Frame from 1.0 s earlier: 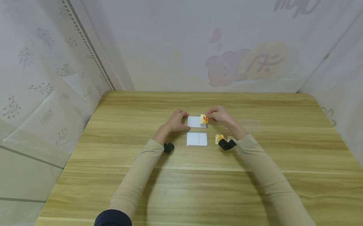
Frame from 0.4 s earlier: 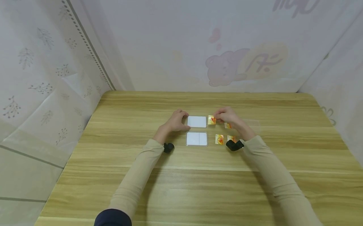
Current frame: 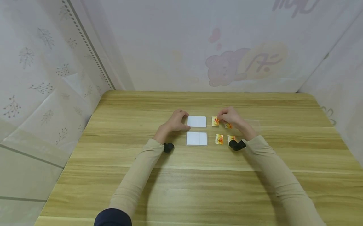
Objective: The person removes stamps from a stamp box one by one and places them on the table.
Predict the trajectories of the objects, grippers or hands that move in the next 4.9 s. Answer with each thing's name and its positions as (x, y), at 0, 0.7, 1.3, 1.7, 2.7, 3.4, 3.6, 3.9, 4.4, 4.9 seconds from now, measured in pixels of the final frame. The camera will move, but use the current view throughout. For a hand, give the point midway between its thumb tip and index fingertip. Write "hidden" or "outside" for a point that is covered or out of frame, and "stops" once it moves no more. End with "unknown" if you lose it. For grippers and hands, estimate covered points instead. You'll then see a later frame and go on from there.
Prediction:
right hand: (214, 118) (215, 120) (215, 120) (218, 115) (237, 120) (248, 124) (250, 125) stops

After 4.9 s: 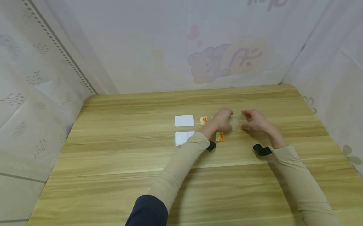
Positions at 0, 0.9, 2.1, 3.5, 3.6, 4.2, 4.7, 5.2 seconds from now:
clear plastic box lid: (238, 121) (231, 118) (212, 115) (184, 119) stops
left hand: (228, 120) (221, 117) (202, 115) (175, 119) (175, 120) stops
right hand: (238, 119) (233, 118) (215, 116) (188, 119) (187, 119) stops

